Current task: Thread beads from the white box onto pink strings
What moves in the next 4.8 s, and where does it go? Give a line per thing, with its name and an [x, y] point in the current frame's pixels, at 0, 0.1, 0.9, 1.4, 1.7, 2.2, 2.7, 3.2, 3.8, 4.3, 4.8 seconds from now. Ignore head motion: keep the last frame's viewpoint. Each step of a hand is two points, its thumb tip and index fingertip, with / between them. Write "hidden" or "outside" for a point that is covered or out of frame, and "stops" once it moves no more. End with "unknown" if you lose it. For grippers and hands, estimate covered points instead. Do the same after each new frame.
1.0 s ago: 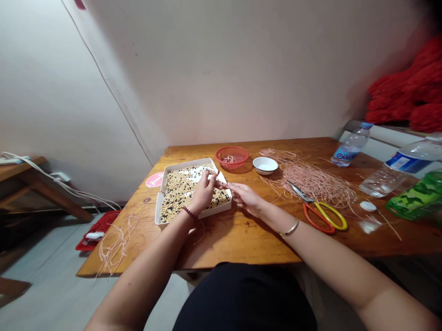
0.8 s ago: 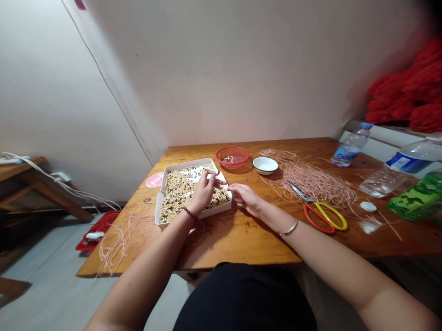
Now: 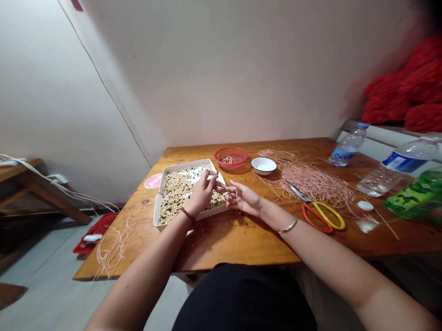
left hand: [218, 176]/[218, 178] [219, 177]/[219, 178] [220, 177]/[220, 179] [220, 176]/[220, 178] [220, 177]/[218, 171] [219, 176]/[215, 169] [219, 177]/[216, 170] [217, 175]/[213, 173] stops
right hand: [230, 182]/[223, 191] [230, 181]/[225, 189] [227, 188]/[232, 191] [227, 187]/[235, 193] [226, 191]/[227, 194] [226, 193]/[226, 196] [226, 193]/[226, 196] [228, 191]/[231, 194] [233, 188]/[235, 190] [233, 187]/[236, 190] [230, 181]/[226, 192]

